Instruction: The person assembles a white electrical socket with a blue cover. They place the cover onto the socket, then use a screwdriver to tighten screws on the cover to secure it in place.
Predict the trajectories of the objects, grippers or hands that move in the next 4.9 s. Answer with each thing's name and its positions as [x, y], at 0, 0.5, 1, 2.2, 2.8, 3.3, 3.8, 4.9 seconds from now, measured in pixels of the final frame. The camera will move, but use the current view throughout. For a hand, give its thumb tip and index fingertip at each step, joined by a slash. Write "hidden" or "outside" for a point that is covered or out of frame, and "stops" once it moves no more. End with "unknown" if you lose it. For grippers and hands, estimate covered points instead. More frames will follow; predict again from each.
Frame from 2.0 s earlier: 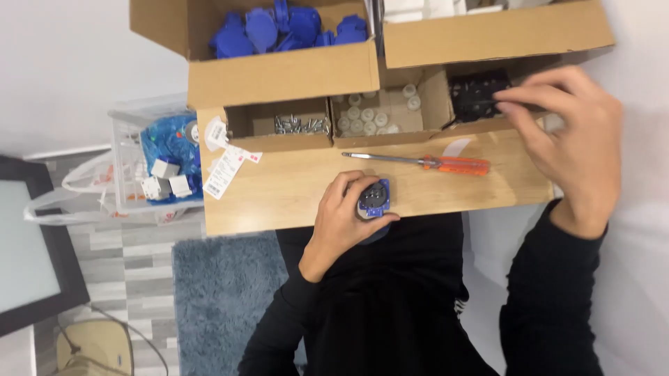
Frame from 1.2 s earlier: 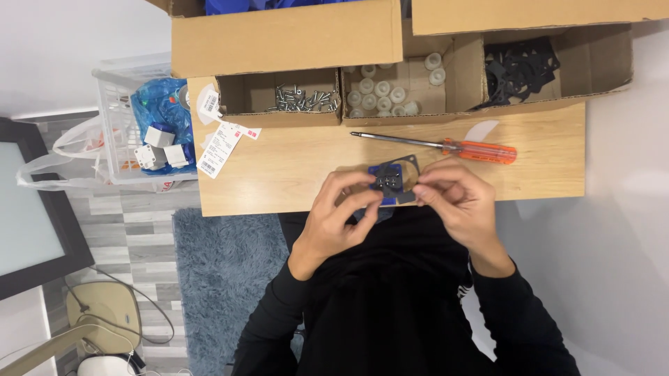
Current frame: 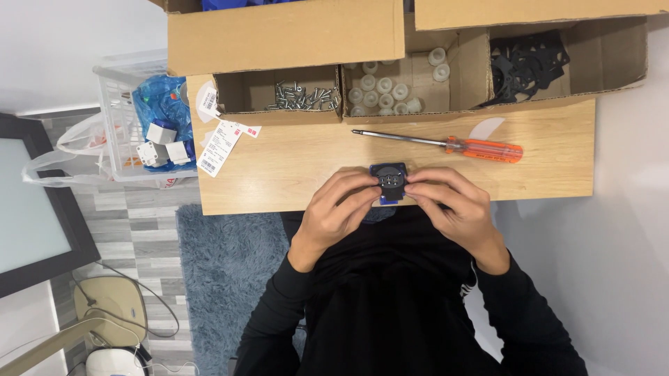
blue socket cover: [389, 184] [388, 183] [389, 184] [388, 186] [387, 184] [385, 184] [369, 185] [360, 199]
black rubber gasket: [390, 181] [389, 179] [389, 180] [388, 185] [387, 184] [385, 184] [369, 185] [363, 196]
left hand: [379, 192]/[384, 189] [378, 189]/[383, 186] [380, 190]/[383, 186] [385, 208]/[376, 199] [395, 203]/[378, 172] [394, 204]/[372, 176] [382, 210]/[352, 172] [379, 222]/[363, 168]
right hand: [410, 188]/[406, 187] [408, 187]/[403, 187] [404, 184]/[399, 183] [402, 193]/[398, 194] [401, 195]/[400, 193] [422, 187]/[422, 175] outside [440, 199]/[469, 184]

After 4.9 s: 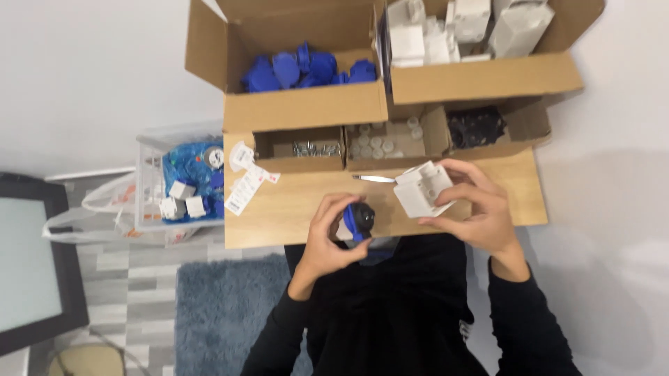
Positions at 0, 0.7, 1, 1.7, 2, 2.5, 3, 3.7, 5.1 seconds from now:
blue socket cover: [359, 221] [373, 217] [379, 219] [390, 216] [390, 216] [390, 218] [389, 217] [387, 220] [381, 211]
black rubber gasket: [361, 219] [379, 216] hidden hidden hidden hidden hidden hidden hidden
white socket housing: [423, 190] [397, 217] [394, 217] [385, 219] [385, 219] [385, 219] [384, 218] [380, 223] [377, 214]
left hand: [374, 241]/[360, 197] [389, 239]/[373, 195] [389, 240]/[374, 198] [412, 225]/[382, 202] [408, 233]/[379, 204] [403, 231]/[396, 195] [401, 232]/[396, 200] [396, 228]/[395, 204] [386, 232]/[367, 202]
right hand: [419, 217]/[438, 203] [384, 237]/[394, 193] [381, 238]/[391, 194] [382, 228]/[390, 194] [377, 241]/[390, 195] [378, 234]/[392, 195] [384, 233]/[390, 193] [364, 144]/[359, 136] [443, 201]/[454, 191]

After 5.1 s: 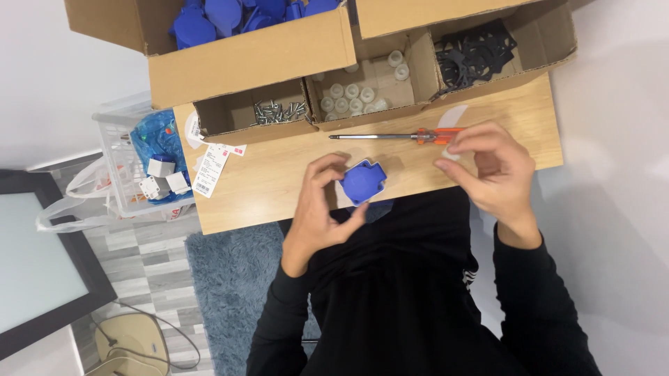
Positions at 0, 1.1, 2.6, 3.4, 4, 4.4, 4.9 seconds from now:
blue socket cover: [363, 182] [363, 195] [383, 212] [376, 192] [378, 178] [370, 174] [370, 172]
white socket housing: [359, 185] [362, 196] [380, 211] [376, 194] [379, 181] [370, 178] [368, 175]
small white plastic plug: [452, 154] [392, 190] [411, 207] hidden hidden hidden hidden
orange-handled screwdriver: [415, 137] [415, 137] [415, 137] [450, 158] [383, 112] [327, 104] [365, 109]
left hand: [372, 204]/[345, 174] [376, 212]/[361, 175] [394, 225]/[378, 200] [387, 211]/[368, 175] [369, 190]/[369, 160] [363, 182]/[361, 154] [378, 195]/[350, 154]
right hand: [436, 160]/[449, 148] [397, 195]/[395, 182] [422, 188]/[422, 173] [485, 161]/[502, 151] [428, 132]/[449, 106] [347, 122]/[354, 110] [405, 124]/[435, 105]

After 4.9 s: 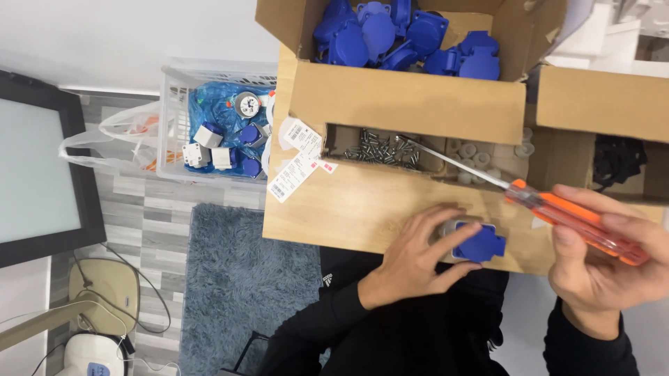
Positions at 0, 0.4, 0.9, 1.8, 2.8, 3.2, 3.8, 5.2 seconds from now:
blue socket cover: [479, 242] [482, 248] [482, 248] [482, 248] [482, 252] [480, 256] stops
white socket housing: [470, 241] [475, 246] [475, 246] [475, 246] [473, 255] [468, 257] stops
orange-handled screwdriver: [521, 192] [582, 245] [578, 243] [584, 253] outside outside [625, 303] [656, 343]
small metal screw: [399, 138] [431, 166] [435, 171] [440, 182] [524, 295] [544, 307] [532, 296] [561, 318]
left hand: [479, 267]/[475, 223] [427, 235]/[421, 207] [436, 164]/[436, 158] [427, 170]/[442, 168] [482, 280]/[515, 255] [467, 274]/[509, 251] [478, 282]/[503, 250] [478, 282]/[503, 251]
right hand: [564, 225]/[610, 221] [646, 285]/outside [627, 279]/outside [639, 291]/outside outside outside [579, 292]/outside [649, 349]/outside

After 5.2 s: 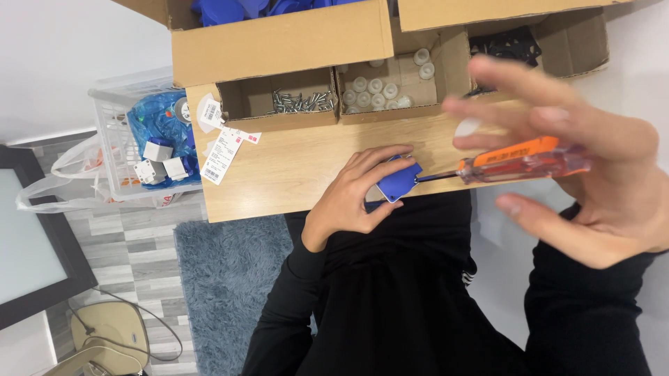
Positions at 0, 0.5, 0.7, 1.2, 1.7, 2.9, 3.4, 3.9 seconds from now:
orange-handled screwdriver: [481, 168] [472, 173] [475, 173] [483, 182] [479, 177] [472, 169] [475, 170] [473, 176]
right hand: [508, 190]/[543, 116] [448, 196]/[522, 127] [426, 180]/[517, 112] [524, 197]/[532, 150] [444, 181]/[513, 140] [429, 176]/[495, 123] [499, 187]/[514, 122] [438, 183]/[499, 134]

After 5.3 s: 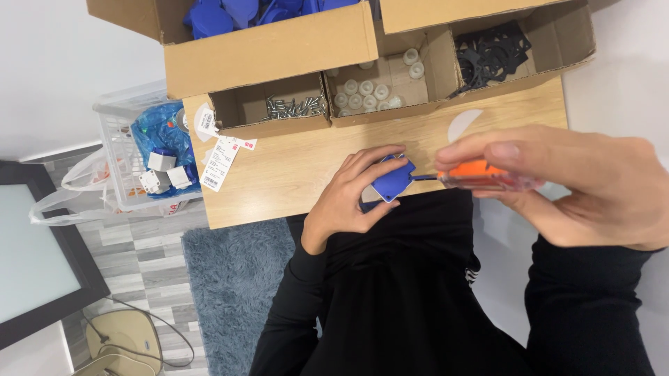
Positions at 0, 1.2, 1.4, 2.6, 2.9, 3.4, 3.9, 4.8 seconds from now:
blue socket cover: [393, 180] [396, 173] [397, 172] [401, 164] stops
white socket housing: [387, 185] [391, 178] [394, 176] [397, 167] stops
orange-handled screwdriver: [460, 175] [527, 150] [472, 123] [365, 105] [422, 130] [438, 140] [455, 169] [472, 163]
small metal screw: [411, 178] [411, 164] [409, 158] hidden hidden hidden hidden hidden
small metal screw: hidden hidden hidden [259, 91] [292, 100] [313, 112] [322, 156] [332, 167]
left hand: [401, 200]/[406, 161] [406, 204]/[396, 157] [403, 197]/[394, 154] [395, 204]/[380, 151] [368, 183]/[353, 145] [329, 166]/[314, 142] [327, 158]/[323, 148] [333, 175]/[331, 163]
right hand: [503, 176]/[492, 142] [588, 144]/[592, 121] [532, 131]/[526, 105] [389, 120]/[427, 106] [462, 149]/[515, 141] [477, 157]/[532, 152] [502, 187]/[555, 173] [532, 165]/[573, 152]

